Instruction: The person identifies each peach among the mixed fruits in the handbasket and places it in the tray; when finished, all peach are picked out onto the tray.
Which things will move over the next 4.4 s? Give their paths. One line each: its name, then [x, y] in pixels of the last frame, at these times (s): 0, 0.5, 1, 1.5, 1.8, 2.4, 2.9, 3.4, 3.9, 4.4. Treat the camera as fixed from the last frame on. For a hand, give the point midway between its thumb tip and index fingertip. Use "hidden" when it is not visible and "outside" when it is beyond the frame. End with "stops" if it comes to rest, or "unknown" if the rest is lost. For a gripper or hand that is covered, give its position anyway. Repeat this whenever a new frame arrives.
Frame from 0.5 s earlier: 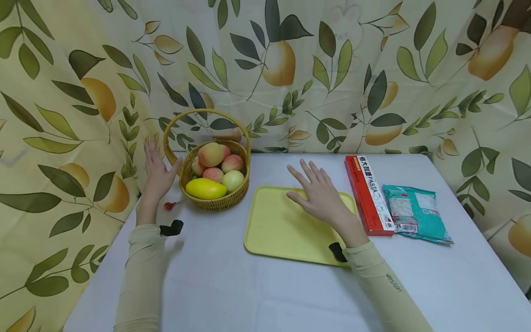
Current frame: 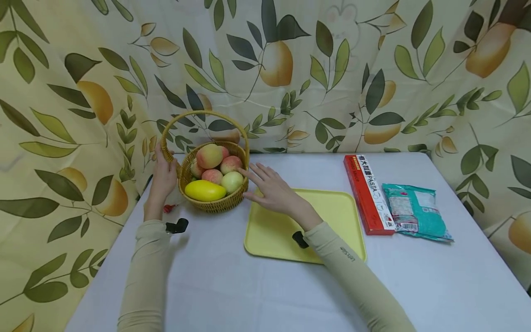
yellowish peach with pink tip: [209, 156] [209, 156] [207, 157] [208, 158] [210, 158] [216, 166] [233, 169] [259, 183] [265, 196] [267, 197]
right hand: [252, 182] [219, 167] [212, 157] [212, 158] [216, 158] [220, 169] [237, 172] [264, 181] [272, 192] [274, 190]

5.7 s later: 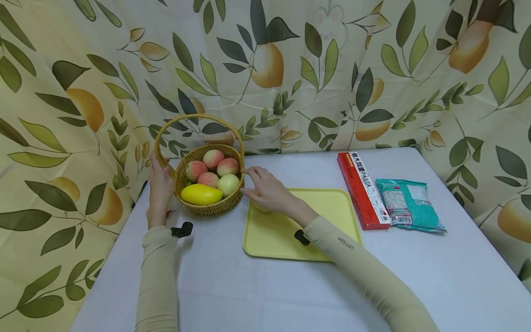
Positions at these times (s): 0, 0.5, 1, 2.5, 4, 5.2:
pink speckled peach: [228, 168] [228, 168] [228, 168] [227, 171] [226, 167] [304, 182]
right hand: [251, 180] [228, 177] [221, 166] [224, 171] [227, 163] [307, 182]

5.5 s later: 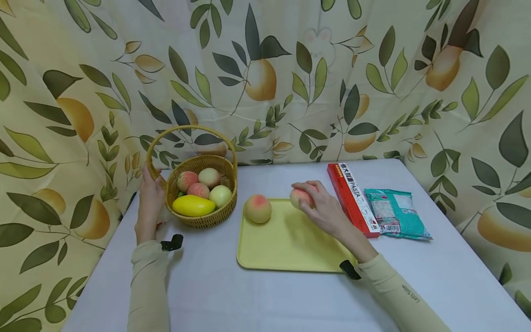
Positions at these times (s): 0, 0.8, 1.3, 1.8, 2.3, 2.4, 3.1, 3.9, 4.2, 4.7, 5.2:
pink speckled peach: [301, 197] [296, 207] [295, 209] [294, 209] [290, 211] stops
right hand: [305, 193] [300, 201] [299, 202] [296, 203] [295, 205] [295, 205] [275, 196] [204, 184] [190, 180] stops

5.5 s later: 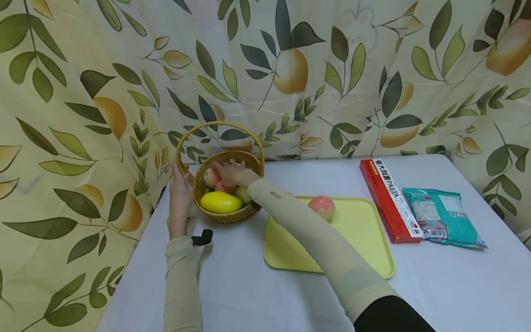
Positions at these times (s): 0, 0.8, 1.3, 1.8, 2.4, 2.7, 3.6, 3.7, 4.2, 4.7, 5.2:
pale cream peach: [236, 172] [240, 174] [240, 171] [271, 179] [344, 193] [349, 203] [350, 210] [351, 210] [350, 210] [357, 209] [359, 210]
right hand: [223, 174] [242, 169] [245, 172] [277, 181] [348, 193] [353, 203] [353, 208] [355, 209] [353, 209] [360, 208] [355, 207]

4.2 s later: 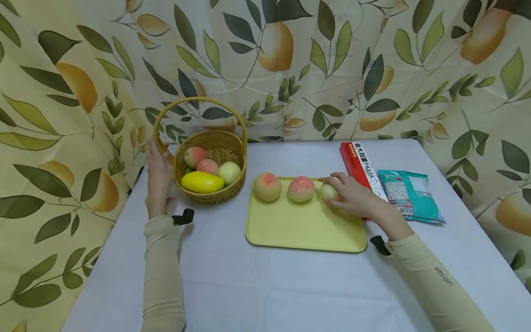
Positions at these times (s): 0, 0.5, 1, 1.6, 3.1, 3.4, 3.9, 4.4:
pale cream peach: [330, 192] [337, 191] [338, 192] [343, 193] stops
red-blushed peach: [196, 157] [196, 157] [196, 157] [196, 157] [194, 160] [193, 159] [194, 154] [216, 152]
right hand: [333, 191] [339, 190] [334, 189] [281, 175] [193, 159] [194, 158] [197, 153] [219, 154]

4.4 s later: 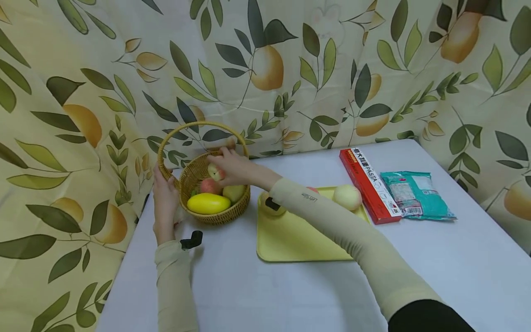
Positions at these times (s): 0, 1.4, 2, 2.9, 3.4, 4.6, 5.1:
red-blushed peach: [218, 170] [282, 215] [278, 231] [277, 236] stops
right hand: [221, 172] [281, 221] [280, 235] [279, 243] [276, 243] [215, 183] [214, 186]

